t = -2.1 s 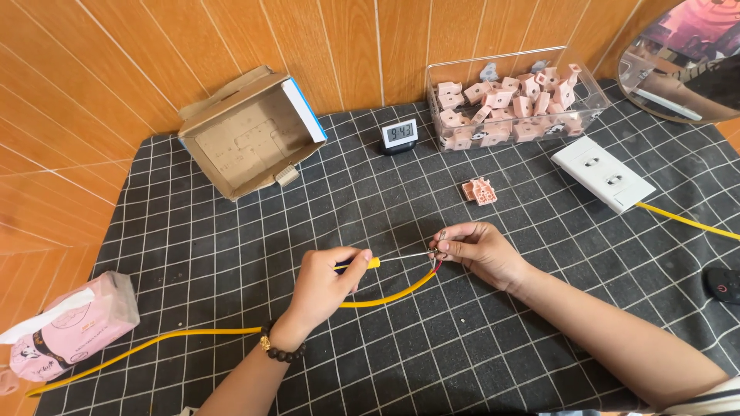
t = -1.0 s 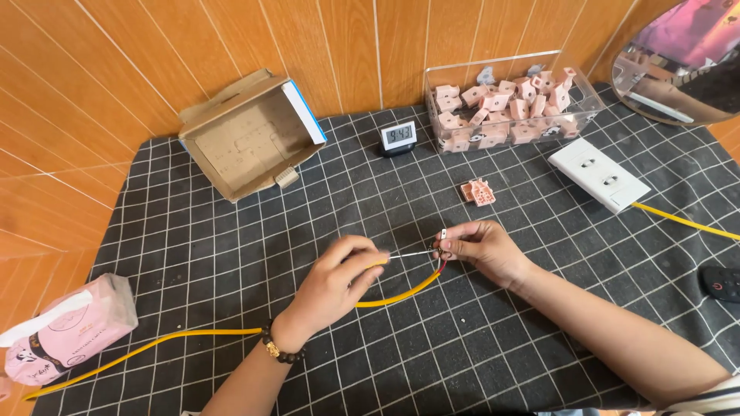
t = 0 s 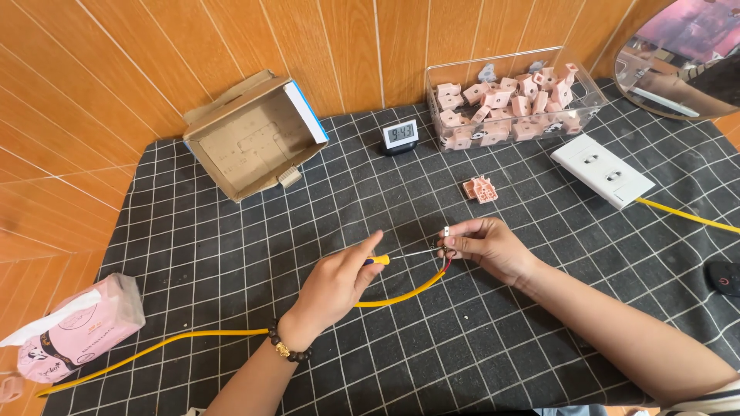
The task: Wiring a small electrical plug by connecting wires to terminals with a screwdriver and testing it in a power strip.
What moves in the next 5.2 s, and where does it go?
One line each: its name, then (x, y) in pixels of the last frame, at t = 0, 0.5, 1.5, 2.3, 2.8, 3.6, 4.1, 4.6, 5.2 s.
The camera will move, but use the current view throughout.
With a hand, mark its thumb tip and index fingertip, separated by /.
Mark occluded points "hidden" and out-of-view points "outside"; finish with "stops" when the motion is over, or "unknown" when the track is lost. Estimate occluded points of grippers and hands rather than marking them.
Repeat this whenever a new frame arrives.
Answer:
yellow and blue screwdriver: (379, 260) (367, 242) (347, 249) (347, 249) (347, 249) (347, 249) (347, 249) (349, 248) (370, 262)
left hand: (379, 265)/(384, 238) (363, 246)/(371, 237) (407, 282)/(408, 277) (411, 289)/(412, 291) (411, 288)/(410, 298) (403, 285)/(403, 296) (402, 285)/(393, 302) (339, 260)/(352, 234) (372, 260)/(379, 256)
right hand: (443, 241)/(439, 232) (441, 241)/(437, 232) (451, 245)/(447, 241) (458, 229)/(452, 222) (456, 229)/(448, 225) (451, 239)/(444, 236) (450, 241)/(442, 237) (444, 239)/(435, 236) (442, 244)/(433, 241)

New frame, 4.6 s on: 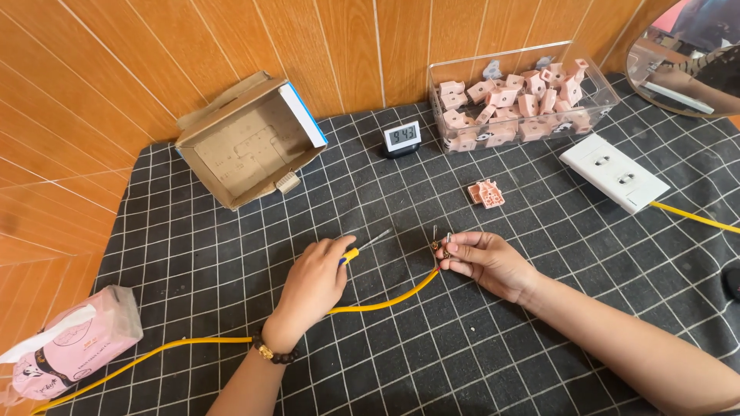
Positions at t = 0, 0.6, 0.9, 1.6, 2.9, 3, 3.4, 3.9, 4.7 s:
yellow and blue screwdriver: (349, 255) (371, 273) (376, 273) (383, 276) (348, 260) stops
pink plug housing half: (490, 194) (490, 194) (490, 194) (490, 194) (490, 194) (490, 194) (467, 214) (462, 228) (458, 240)
left hand: (340, 268)/(352, 240) (373, 270)/(380, 265) (375, 279)/(384, 270) (379, 282)/(389, 272) (407, 306)/(409, 296) (407, 304)/(409, 296) (406, 302)/(409, 295) (406, 295)/(408, 287) (412, 298)/(420, 276)
right hand: (448, 244)/(438, 240) (445, 250)/(437, 246) (444, 253)/(436, 248) (444, 256)/(437, 251) (453, 239)/(446, 231) (457, 231)/(453, 212) (466, 234)/(468, 219) (469, 230)/(462, 217) (449, 250)/(450, 246)

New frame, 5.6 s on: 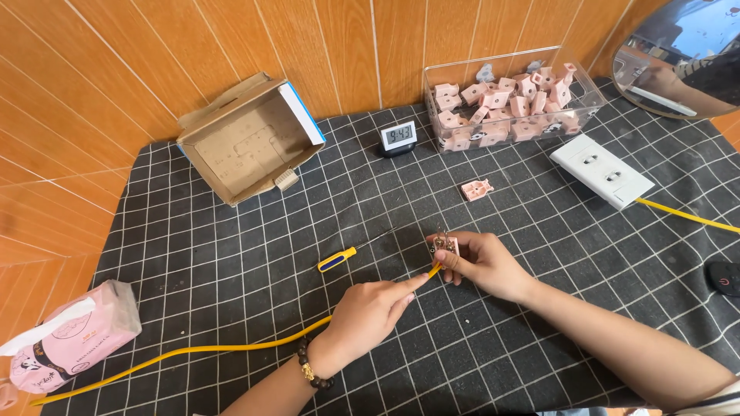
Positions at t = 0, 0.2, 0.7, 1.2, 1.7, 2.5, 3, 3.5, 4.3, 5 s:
yellow cable with metal plug prongs: (246, 348) (247, 352) (251, 367) (253, 359) (242, 366) (249, 365) (245, 366) (228, 349) (266, 359) (250, 358)
pink plug housing half: (447, 246) (449, 246) (444, 251) (436, 259) (434, 270) (436, 267) (437, 266) (447, 249) (440, 258) (441, 258)
pink plug housing half: (475, 190) (475, 190) (475, 190) (475, 190) (475, 190) (475, 190) (475, 190) (475, 190) (375, 267) (431, 271)
left hand: (408, 297)/(429, 275) (410, 299)/(429, 273) (409, 309)/(432, 283) (415, 281)/(419, 278) (422, 258)/(424, 248) (430, 247)/(434, 237) (428, 248)/(431, 236) (437, 214)/(438, 205) (374, 253)/(381, 260) (434, 293)/(435, 258)
right hand: (437, 258)/(425, 246) (441, 245)/(435, 266) (446, 239)/(422, 238) (435, 256)/(415, 257) (424, 269)/(410, 273) (425, 254)/(415, 273) (425, 259)/(418, 275) (433, 241)/(419, 251) (433, 250)/(416, 260) (429, 257)/(420, 266)

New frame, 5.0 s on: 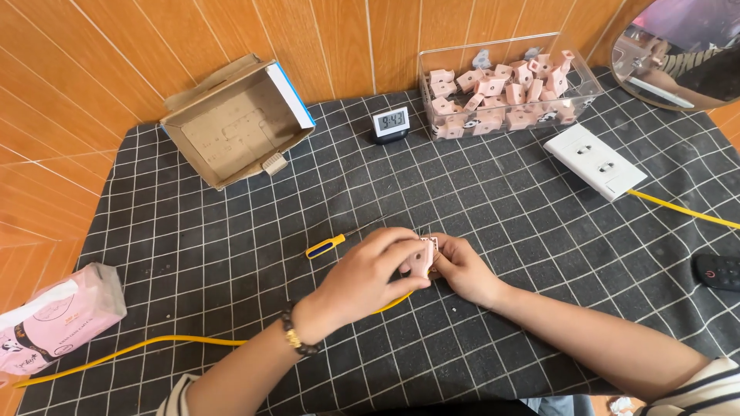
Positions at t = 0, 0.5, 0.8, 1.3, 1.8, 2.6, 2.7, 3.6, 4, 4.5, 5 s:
yellow cable with metal plug prongs: (237, 343) (243, 342) (244, 343) (224, 348) (222, 351) (227, 341) (229, 338) (231, 337) (222, 338) stops
pink plug housing half: (431, 247) (434, 247) (435, 247) (415, 302) (417, 326) hidden hidden (423, 262) (375, 234) (389, 246) (407, 261)
pink plug housing half: (420, 259) (423, 249) (427, 248) (414, 295) (418, 320) (418, 262) (419, 259) (412, 261) (365, 231) (381, 244) (398, 260)
left hand: (423, 282)/(424, 246) (429, 268)/(425, 242) (432, 272)/(428, 248) (403, 236)/(418, 218) (384, 265)/(382, 268) (396, 255)/(408, 248) (401, 267)/(413, 261) (413, 277)/(404, 229) (374, 234)/(370, 216) (388, 248)/(384, 228) (408, 269)/(404, 244)
right hand: (420, 246)/(410, 255) (421, 257)/(406, 251) (423, 259)/(410, 252) (401, 311)/(394, 297) (405, 332)/(389, 311) (404, 277)/(397, 246) (404, 278)/(400, 241) (407, 282)/(423, 213) (399, 279)/(393, 232) (408, 264)/(409, 254) (413, 250)/(410, 252)

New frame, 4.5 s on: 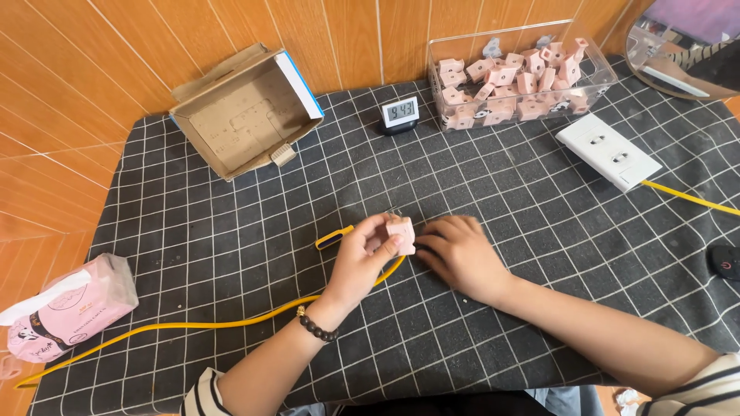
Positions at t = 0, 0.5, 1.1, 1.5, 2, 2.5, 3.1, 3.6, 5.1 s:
yellow and blue screwdriver: (342, 232) (342, 232) (342, 232) (342, 232) (357, 221) (383, 229) (391, 228) (398, 228) (399, 236)
yellow cable with metal plug prongs: (238, 324) (238, 322) (238, 324) (245, 324) (253, 300) (251, 305) stops
pink plug housing half: (401, 235) (419, 250) (420, 247) (426, 255) (469, 194) (461, 204) (456, 212) stops
pink plug housing half: (393, 232) (411, 249) (413, 244) (421, 247) (459, 196) (450, 206) (446, 213) stops
left hand: (400, 237)/(395, 216) (421, 257)/(416, 232) (422, 253)/(417, 233) (424, 261)/(418, 239) (350, 239)/(361, 219) (391, 241)/(390, 230) (395, 242)/(395, 232) (393, 245)/(404, 238) (409, 256)/(404, 229)
right hand: (419, 253)/(420, 243) (425, 239)/(422, 241) (421, 270)/(416, 250) (425, 273)/(432, 261) (448, 209)/(458, 203) (441, 222)/(449, 213) (444, 229)/(454, 223) stops

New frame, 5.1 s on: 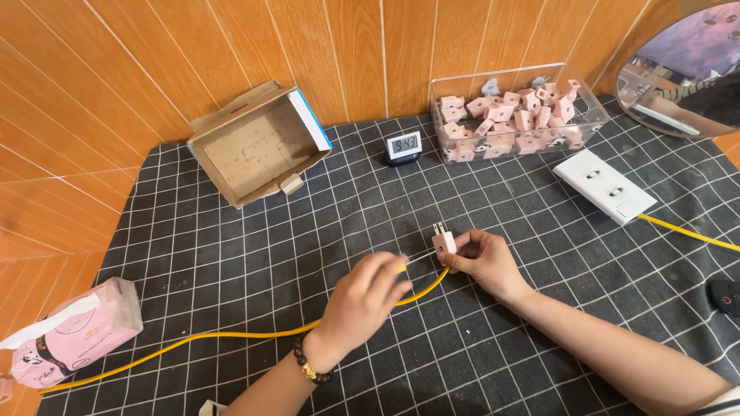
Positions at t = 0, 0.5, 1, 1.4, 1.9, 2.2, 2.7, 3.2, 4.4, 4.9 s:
left hand: (410, 286)/(405, 258) (393, 272)/(389, 256) (392, 275)/(408, 271) (397, 278)/(404, 267) (398, 283)/(409, 274) (392, 272)/(388, 258) (396, 279)/(388, 252) (396, 278)/(396, 254) stops

